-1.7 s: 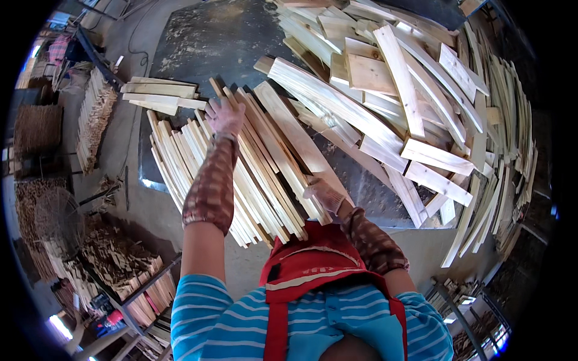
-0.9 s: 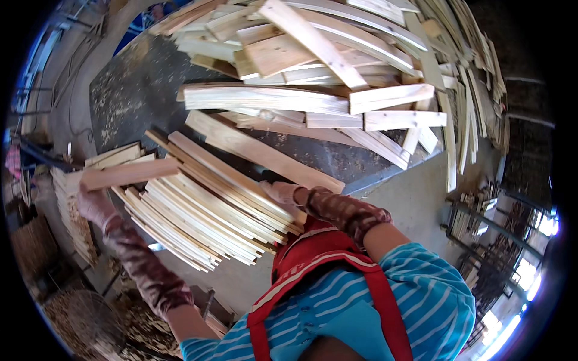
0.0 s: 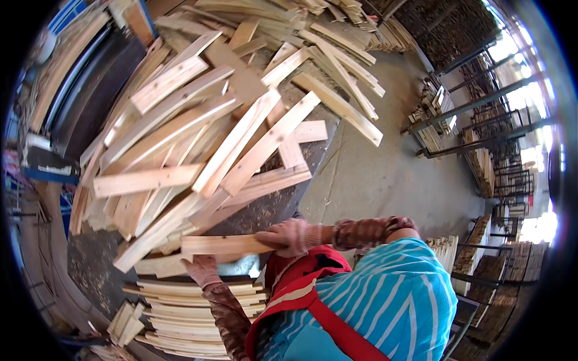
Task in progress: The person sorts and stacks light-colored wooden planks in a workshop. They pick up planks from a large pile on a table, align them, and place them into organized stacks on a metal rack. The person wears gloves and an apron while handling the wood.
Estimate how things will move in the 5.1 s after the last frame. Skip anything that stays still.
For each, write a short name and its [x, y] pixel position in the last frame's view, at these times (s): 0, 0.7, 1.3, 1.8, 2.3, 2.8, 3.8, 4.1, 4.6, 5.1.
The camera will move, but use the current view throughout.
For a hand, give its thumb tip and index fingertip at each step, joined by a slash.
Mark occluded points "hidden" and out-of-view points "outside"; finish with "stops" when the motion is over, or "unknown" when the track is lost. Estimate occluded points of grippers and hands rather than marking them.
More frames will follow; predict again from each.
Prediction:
short wooden plank: [231, 245] [326, 111] [319, 109] [296, 88] [299, 97] stops
long wooden plank: hidden [182, 238] [135, 278] [206, 227] [215, 266] [229, 286] [221, 282] [215, 283] hidden hidden
brownish wooden plank: hidden hidden hidden hidden [175, 235] [175, 235] [179, 229] [162, 238] [208, 272] [202, 254]
left hand: [178, 255]/[191, 242] [178, 233]/[174, 232] [122, 282]/[118, 286] [162, 232]/[163, 229] [177, 274]/[172, 260] [217, 284]/[215, 283] [212, 279]/[199, 290] [213, 279]/[193, 289] [198, 273]/[194, 267] [211, 251]/[213, 240]
right hand: [280, 250]/[258, 236] [337, 146]/[341, 128] [331, 142]/[335, 125] [312, 118]/[311, 103] [280, 181]/[267, 173] [228, 236]/[209, 221] [197, 234]/[200, 232] [167, 237]/[174, 237] [234, 271]/[244, 270] [262, 248]/[262, 249]

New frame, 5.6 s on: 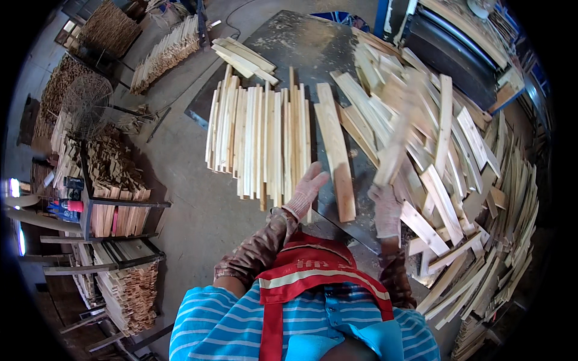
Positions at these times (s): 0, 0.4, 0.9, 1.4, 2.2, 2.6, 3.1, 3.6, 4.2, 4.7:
brownish wooden plank: [399, 131] [416, 164] stops
large bundle of wooden slats: [260, 140] [258, 143] [262, 136] [259, 135] [247, 139] [245, 137] [245, 134] [242, 134] [237, 133] [237, 132]
left hand: [324, 173]/[314, 164] [229, 163]/[216, 161] [223, 143]/[212, 146] [225, 137]/[229, 142] [213, 137]/[218, 143] [215, 138]/[219, 142] [218, 139]/[222, 143] [218, 138]/[223, 142] [210, 134]/[215, 138] [209, 133]/[213, 135]
right hand: [381, 186]/[376, 182] [315, 181]/[326, 171] [312, 155]/[328, 150] [314, 157]/[325, 154] [297, 164]/[305, 157] [254, 213]/[260, 215] [232, 221]/[227, 216] [226, 181]/[227, 177] [213, 165]/[220, 169] [217, 155]/[226, 159]

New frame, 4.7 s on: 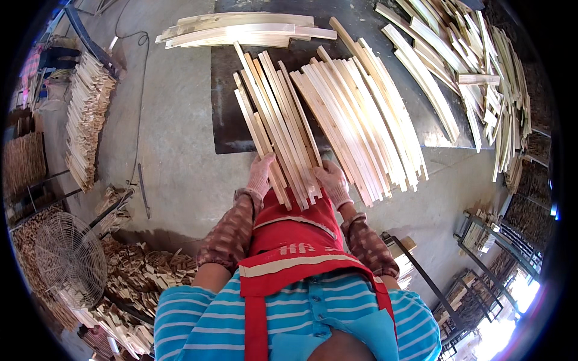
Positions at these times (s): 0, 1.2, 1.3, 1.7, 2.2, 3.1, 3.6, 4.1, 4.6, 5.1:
thin pale wooden slat: hidden [365, 92] [403, 97] [428, 107] [425, 103] [428, 94] stops
small bunch of tan planks: hidden hidden hidden hidden hidden [255, 123] [247, 132] [255, 135] [255, 131] [265, 153]
pair of pale wooden slats: hidden hidden hidden hidden hidden [233, 147] [228, 136] [222, 144] [226, 131] [214, 144]
left hand: [272, 153]/[272, 151] [274, 148]/[266, 138] [270, 147]/[264, 140] [261, 148]/[260, 141] [276, 160]/[260, 158] [231, 159]/[246, 157] [245, 157]/[243, 150] [224, 159]/[238, 159] [242, 157]/[250, 153] [220, 161]/[232, 155]
right hand: [317, 169]/[320, 164] [373, 170]/[386, 144] [400, 165]/[413, 143] [437, 154]/[443, 133] [436, 153]/[445, 136] [274, 178]/[277, 153] [260, 175]/[262, 157] [280, 162]/[265, 165] [267, 165]/[261, 170] [285, 189]/[288, 191]

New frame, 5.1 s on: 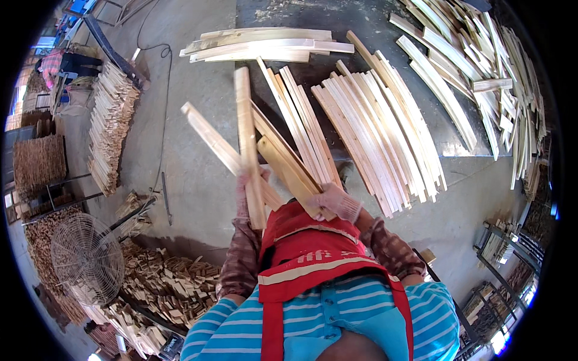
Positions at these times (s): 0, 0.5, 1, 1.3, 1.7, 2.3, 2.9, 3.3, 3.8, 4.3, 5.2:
large bundle of wooden slats: [359, 134] [359, 134] [359, 134] [359, 134] [359, 134] [359, 134] [359, 134] [359, 134] [369, 128] [375, 130] [377, 136]
small bunch of tan planks: [289, 164] [363, 124] [413, 120] [428, 111] [343, 119] [271, 143] [268, 129] [345, 106] [426, 130] [426, 100] [438, 110]
pair of pale wooden slats: [239, 155] [282, 148] hidden hidden hidden hidden hidden hidden hidden hidden hidden
left hand: [245, 172]/[257, 167] [304, 174]/[298, 172] [291, 154]/[283, 148] [290, 153]/[283, 150] [302, 174]/[298, 171] [281, 179]/[279, 172] [267, 184]/[261, 176] [297, 176]/[289, 162] [306, 150]/[271, 142] [313, 145]/[280, 135] [329, 157]/[290, 148]
right hand: [308, 199]/[310, 202] [362, 197]/[364, 187] [400, 183]/[410, 162] [419, 172]/[425, 154] [361, 189]/[365, 162] [287, 179]/[291, 163] [276, 171]/[288, 148] [363, 156]/[366, 137] [435, 165]/[430, 147] [443, 145]/[445, 129] [411, 140]/[419, 128]

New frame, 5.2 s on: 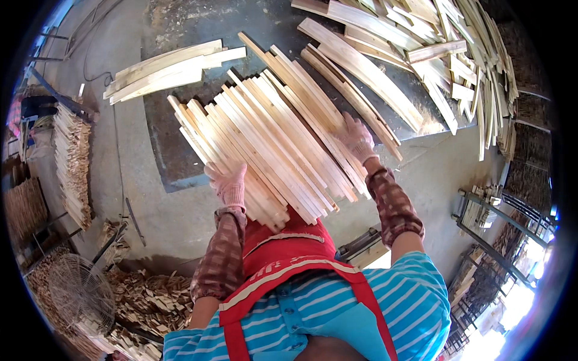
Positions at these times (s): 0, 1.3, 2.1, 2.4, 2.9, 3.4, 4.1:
large bundle of wooden slats: [273, 146] [287, 147] stops
narrow pinkish plank: hidden [306, 146] [322, 136] [269, 91] [354, 87] [349, 89] [347, 93]
left hand: [243, 169]/[205, 168] [269, 95]/[258, 73] [271, 77]/[270, 66] [211, 16]/[216, 3] [211, 70]/[207, 66] [191, 180]/[181, 175] [214, 179]/[210, 175]
right hand: [334, 134]/[346, 117] [340, 208]/[339, 208] [341, 208]/[341, 204] [317, 172]/[343, 145] [366, 136]/[366, 122] [367, 130]/[375, 108] [370, 126]/[373, 106]

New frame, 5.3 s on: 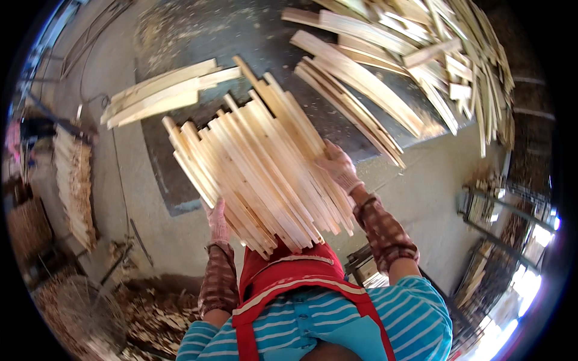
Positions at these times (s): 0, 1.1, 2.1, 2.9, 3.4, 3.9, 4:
large bundle of wooden slats: [262, 170] [218, 183] [44, 227] [33, 220] [39, 219] [54, 228] [56, 229]
left hand: [219, 198]/[204, 194] [206, 207]/[210, 200] [61, 235]/[62, 226] [46, 230]/[47, 225] [49, 234]/[53, 230] [66, 241]/[70, 239] [68, 241]/[71, 239]
right hand: [315, 158]/[321, 146] [316, 179]/[330, 149] [54, 197]/[54, 163] [34, 193]/[34, 176] [43, 186]/[41, 173] [58, 209]/[62, 195] [61, 212]/[65, 199]

